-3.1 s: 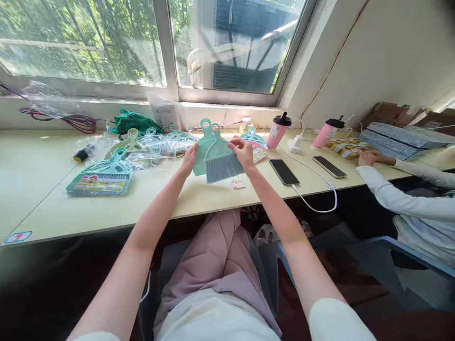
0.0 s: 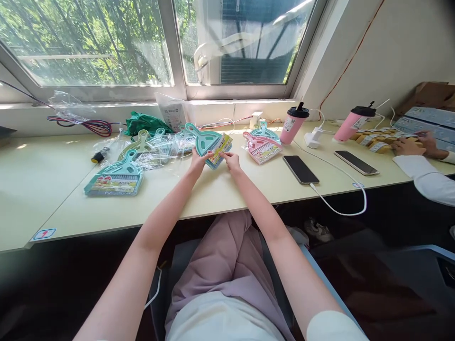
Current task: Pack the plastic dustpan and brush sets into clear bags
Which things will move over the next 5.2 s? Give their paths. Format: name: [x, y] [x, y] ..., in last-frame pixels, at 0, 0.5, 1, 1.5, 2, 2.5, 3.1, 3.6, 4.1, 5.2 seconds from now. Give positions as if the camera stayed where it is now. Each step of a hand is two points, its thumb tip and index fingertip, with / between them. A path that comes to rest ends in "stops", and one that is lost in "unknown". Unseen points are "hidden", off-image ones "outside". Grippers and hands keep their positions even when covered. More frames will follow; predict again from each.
teal dustpan: [209, 144] [212, 145] [213, 144] [213, 145] [220, 142] [216, 145] [209, 160] [209, 155] [215, 145] [196, 157]
teal brush with grey bristles: [210, 145] [213, 146] [213, 145] [214, 146] [221, 143] [216, 146] [209, 161] [210, 156] [216, 146] [197, 158]
colorful label card: [220, 149] [220, 153] [220, 153] [221, 153] [227, 150] [223, 152] [220, 163] [218, 158] [222, 150] [209, 162]
clear plastic bag: [161, 152] [161, 152] [161, 152] [161, 152] [161, 152] [181, 145] [186, 143] [185, 135] [182, 119] [183, 138]
left hand: [214, 152]/[202, 146] [213, 156]/[203, 142] [211, 155]/[203, 142] [212, 156]/[204, 140] [185, 142]/[176, 132] [195, 160]/[200, 147] [179, 152]/[178, 146] [180, 143]/[180, 136] [198, 137]/[184, 128] [186, 136]/[207, 137]
right hand: [215, 151]/[220, 156] [222, 150]/[227, 149] [223, 151]/[225, 149] [219, 152]/[225, 149] [225, 149]/[231, 147] [222, 151]/[228, 148] [218, 163]/[220, 156] [217, 159]/[222, 153] [220, 152]/[226, 148] [208, 161]/[210, 155]

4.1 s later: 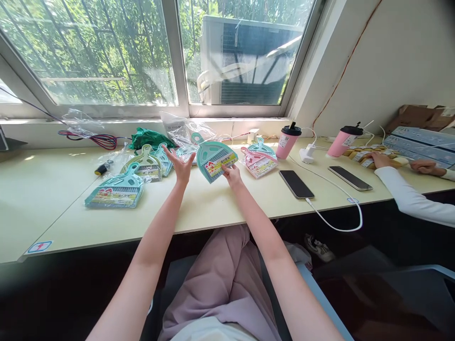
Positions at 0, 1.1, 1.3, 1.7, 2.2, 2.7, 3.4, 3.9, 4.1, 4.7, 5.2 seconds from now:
teal dustpan: [215, 158] [196, 170] [207, 156] [216, 151] [220, 149] [224, 152] [225, 152] [231, 149] [230, 150] [223, 154] [222, 154]
teal brush with grey bristles: [215, 159] [197, 171] [208, 157] [217, 152] [221, 150] [224, 152] [226, 153] [231, 150] [231, 151] [224, 155] [222, 155]
colorful label card: [221, 164] [208, 175] [216, 164] [222, 160] [224, 159] [227, 161] [227, 163] [232, 159] [232, 158] [227, 163] [227, 162]
clear plastic bag: [185, 135] [185, 153] [194, 143] [216, 148] [221, 146] [224, 149] [226, 151] [231, 149] [231, 148] [225, 153] [223, 153]
left hand: [199, 152]/[185, 142] [187, 151]/[207, 152] [183, 148]/[203, 149] [194, 150]/[215, 152] [219, 168]/[210, 155] [224, 168]/[214, 156] [222, 169]/[213, 155] [230, 180]/[226, 162] [227, 177]/[226, 164] [220, 168]/[216, 162] [219, 168]/[213, 162]
right hand: [219, 165]/[225, 162] [207, 174]/[210, 169] [214, 165]/[219, 161] [222, 161]/[226, 159] [227, 163]/[228, 158] [234, 159]/[235, 155] [236, 159]/[239, 154] [242, 159]/[243, 153] [241, 158]/[243, 153] [237, 160]/[238, 156] [224, 161]/[233, 155]

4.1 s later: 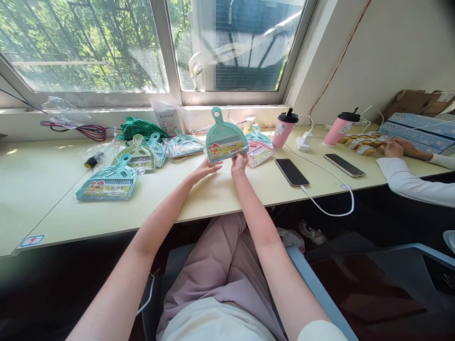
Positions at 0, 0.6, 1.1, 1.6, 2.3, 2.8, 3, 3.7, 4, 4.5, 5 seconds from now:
teal dustpan: [225, 139] [218, 144] [216, 143] [216, 144] [216, 143] [213, 142] [196, 142] [198, 155] [205, 152] [206, 152] [214, 146]
teal brush with grey bristles: [225, 140] [219, 145] [217, 144] [216, 145] [217, 144] [214, 143] [197, 142] [199, 156] [205, 153] [207, 153] [214, 147]
colorful label card: [227, 148] [222, 153] [221, 152] [221, 152] [222, 152] [218, 150] [201, 148] [199, 162] [207, 159] [208, 160] [214, 154]
clear plastic bag: [225, 136] [218, 141] [216, 141] [216, 142] [216, 141] [213, 140] [196, 141] [198, 155] [205, 152] [206, 152] [214, 146]
left hand: [221, 167]/[220, 153] [214, 158]/[210, 152] [214, 158]/[207, 152] [215, 158]/[206, 153] [216, 158]/[208, 149] [212, 158]/[204, 148] [193, 155]/[190, 145] [191, 168]/[185, 162] [199, 166]/[197, 159] [199, 168]/[197, 157] [205, 159]/[203, 149]
right hand: [235, 147]/[238, 142] [232, 150]/[233, 146] [219, 151]/[228, 144] [219, 152]/[227, 147] [219, 151]/[228, 144] [224, 148]/[226, 148] [233, 151]/[233, 144] [214, 155]/[219, 155] [221, 148]/[225, 151] [220, 153]/[227, 145] [229, 152]/[228, 151]

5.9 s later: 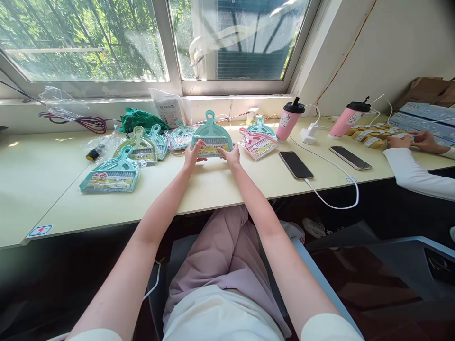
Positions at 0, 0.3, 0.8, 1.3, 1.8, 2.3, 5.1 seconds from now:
teal dustpan: [211, 138] [210, 137] [209, 137] [211, 138] [207, 141] [181, 141] [172, 140]
teal brush with grey bristles: [211, 139] [210, 137] [209, 138] [211, 139] [207, 142] [182, 142] [173, 141]
colorful label card: [211, 148] [211, 148] [211, 148] [211, 148] [207, 149] [184, 147] hidden
clear plastic bag: [211, 138] [210, 137] [209, 137] [211, 138] [207, 141] [181, 141] [172, 140]
pink dustpan: [259, 143] [259, 143] [259, 143] [259, 143] [259, 143] [259, 143] [191, 138]
pink brush with white bristles: [259, 144] [259, 144] [259, 144] [259, 144] [259, 144] [259, 144] [191, 139]
colorful label card: [263, 147] [263, 147] [263, 147] [263, 147] [263, 147] [263, 147] [195, 145]
clear plastic bag: [260, 144] [260, 144] [260, 144] [260, 144] [260, 144] [260, 144] [191, 140]
left hand: [202, 140]/[201, 145] [209, 148]/[200, 147] [209, 147]/[200, 148] [201, 141]/[199, 148] [193, 138]/[194, 147] [169, 134]/[174, 146] [173, 131]/[184, 131]

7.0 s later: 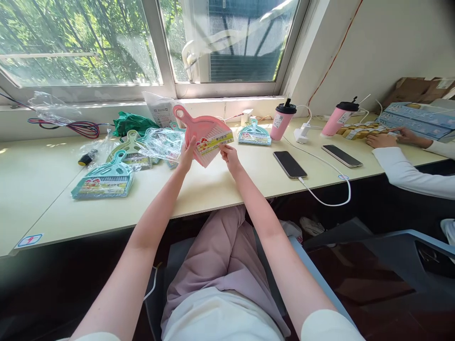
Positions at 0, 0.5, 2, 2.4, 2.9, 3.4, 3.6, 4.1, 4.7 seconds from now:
pink dustpan: hidden [209, 148] hidden [220, 169] [217, 157] stops
pink brush with white bristles: hidden [209, 150] [251, 159] [263, 171] [262, 166] [215, 160] stops
colorful label card: [215, 142] [242, 151] hidden [240, 150] stops
right hand: [217, 142]/[223, 149] [246, 150]/[244, 154] [255, 137]/[254, 149] [269, 161]/[270, 161] [264, 155]/[265, 155] [224, 145]/[222, 146] [220, 142]/[222, 139] [217, 146]/[218, 149] [218, 145]/[219, 145]

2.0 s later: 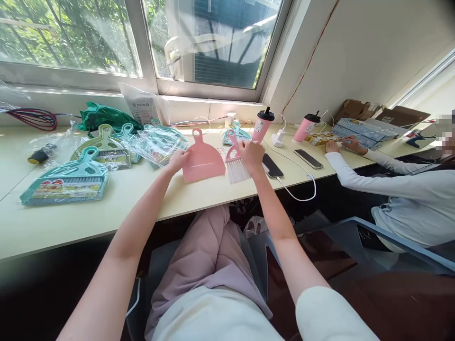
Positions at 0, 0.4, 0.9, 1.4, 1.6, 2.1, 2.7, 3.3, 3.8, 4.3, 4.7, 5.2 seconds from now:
pink dustpan: hidden [207, 171] [204, 159] [201, 160] [200, 156] [201, 159] [202, 159] [193, 149] [198, 152] [205, 155] [207, 156] [199, 156]
pink brush with white bristles: [237, 161] [246, 172] [246, 167] [202, 161] [201, 158] [202, 160] [202, 160] [194, 151] [198, 154] [206, 154] [209, 155] [199, 158]
colorful label card: hidden [232, 152] [232, 152] [232, 152] [232, 152] [232, 152] [232, 152] [217, 162] [225, 169] [231, 170] [231, 170] [227, 169]
right hand: [241, 141]/[239, 151] [252, 164]/[253, 163] [248, 158]/[248, 158] [211, 147]/[209, 148] [207, 144]/[209, 141] [204, 148]/[205, 150] [205, 147]/[205, 147] [220, 166]/[218, 166] [230, 171]/[227, 163] [234, 175]/[229, 165] [234, 175]/[227, 164] [232, 177]/[233, 171]

